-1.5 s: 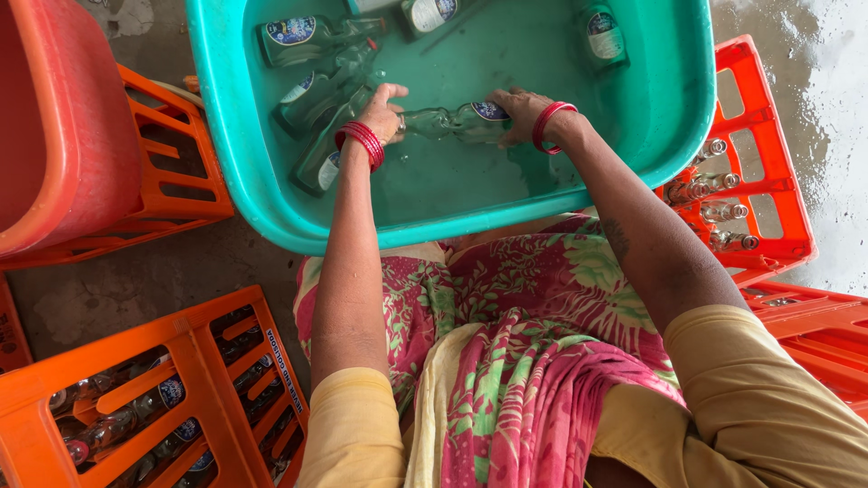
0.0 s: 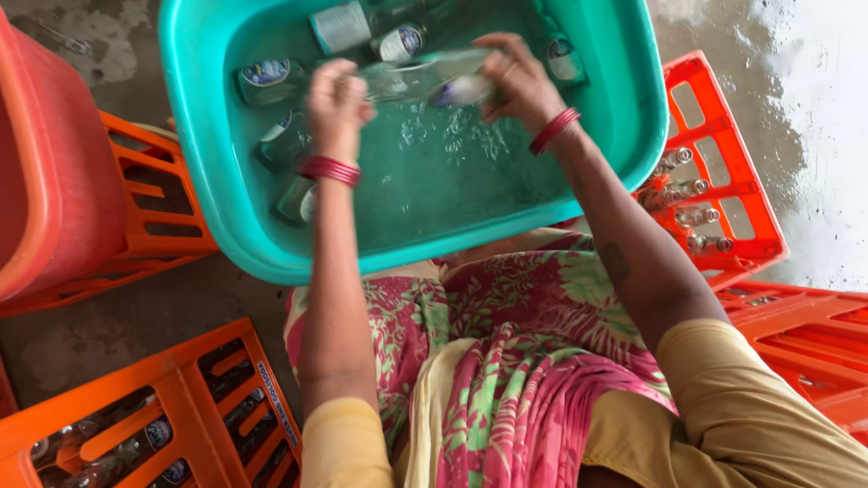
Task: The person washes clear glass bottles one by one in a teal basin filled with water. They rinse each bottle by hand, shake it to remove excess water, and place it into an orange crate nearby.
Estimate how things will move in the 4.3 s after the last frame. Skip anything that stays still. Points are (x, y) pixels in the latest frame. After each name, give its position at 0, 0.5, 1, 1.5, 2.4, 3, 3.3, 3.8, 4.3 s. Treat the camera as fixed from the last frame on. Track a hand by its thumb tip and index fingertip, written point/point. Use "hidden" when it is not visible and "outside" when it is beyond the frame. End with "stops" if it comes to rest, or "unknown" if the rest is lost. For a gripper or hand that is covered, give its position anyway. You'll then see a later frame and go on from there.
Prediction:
clear glass bottle with blue label: (429, 80) (451, 66) (456, 39) (472, 33) (459, 46) (478, 32) (481, 30) (484, 29) (365, 102)
left hand: (362, 78)/(353, 63) (376, 77)/(370, 64) (389, 58)/(356, 28) (401, 67)/(374, 35) (378, 47)/(368, 23) (387, 55)/(388, 36) (390, 55)/(393, 37) (390, 60)/(393, 43) (283, 54)/(305, 55)
right hand: (486, 60)/(479, 39) (511, 32)/(506, 16) (527, 35)/outside (537, 41)/outside (537, 36)/(526, 8) (545, 10)/outside (548, 13)/outside (545, 15)/outside (472, 34)/(443, 47)

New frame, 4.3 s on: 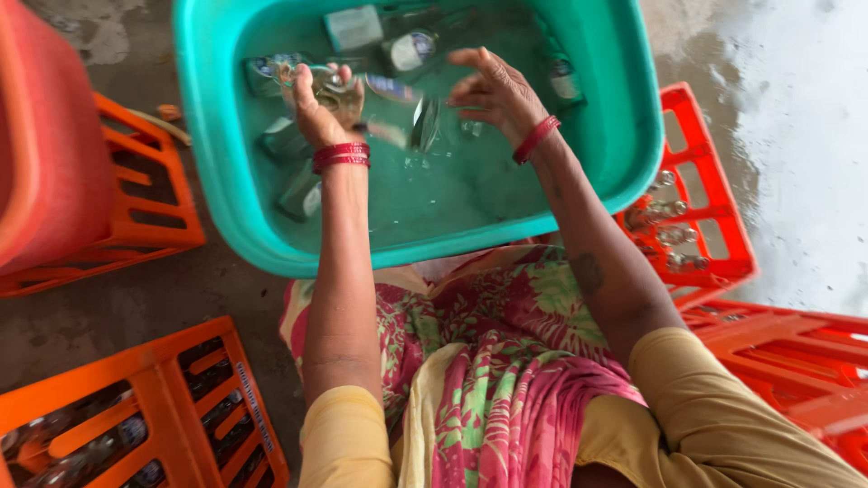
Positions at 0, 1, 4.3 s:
clear glass bottle with blue label: (304, 191) (304, 191) (292, 168)
left hand: (293, 53)/(314, 56) (312, 67)/(310, 69) (332, 132)/(317, 99)
right hand: (479, 49)/(449, 60) (422, 48)/(402, 56) unknown

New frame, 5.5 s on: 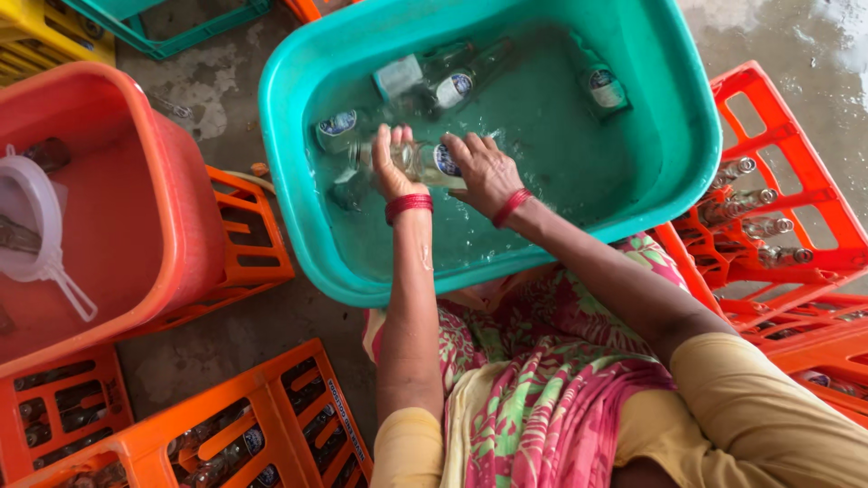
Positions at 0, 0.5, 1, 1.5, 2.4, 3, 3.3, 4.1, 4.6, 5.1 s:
clear glass bottle with blue label: (418, 161) (432, 137) (460, 118) (490, 111) (516, 101) (543, 65) (551, 59) (560, 69) (496, 94) (509, 83)
left hand: (375, 126)/(378, 125) (381, 120)/(393, 113) (397, 109)/(405, 94) (434, 109)/(421, 96) (458, 106)/(443, 85) (487, 102)/(469, 71) (487, 105)/(470, 74) (504, 106)/(491, 76) (429, 97)/(425, 85) (425, 101)/(434, 88)
right hand: (455, 190)/(447, 135) (455, 175)/(457, 120) (517, 98)/(509, 96) (550, 82)/(530, 84) (582, 61)/(560, 74) (624, 44)/(613, 7) (630, 42)/(624, 2) (647, 34)/(626, 18) (562, 87)/(552, 57) (569, 72)/(572, 27)

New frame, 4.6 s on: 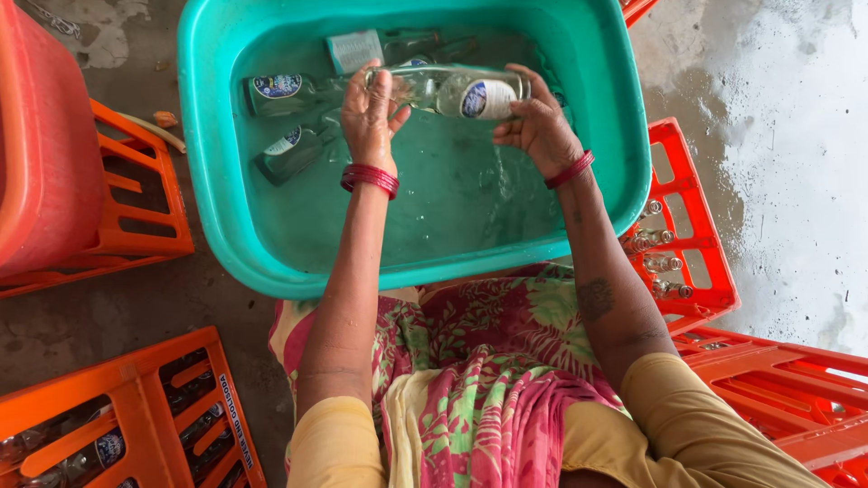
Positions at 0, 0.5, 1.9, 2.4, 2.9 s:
clear glass bottle with blue label: (450, 92) (466, 84) (480, 87) (486, 83) (488, 83)
left hand: (380, 76)/(377, 64) (375, 81)/(386, 70) (390, 82)/(397, 80) (396, 82)/(404, 82) (398, 82)/(409, 85)
right hand: (516, 101)/(510, 69) (526, 86)/(534, 43) (569, 65)/(543, 51) (600, 64)/(554, 42) (601, 65)/(556, 45)

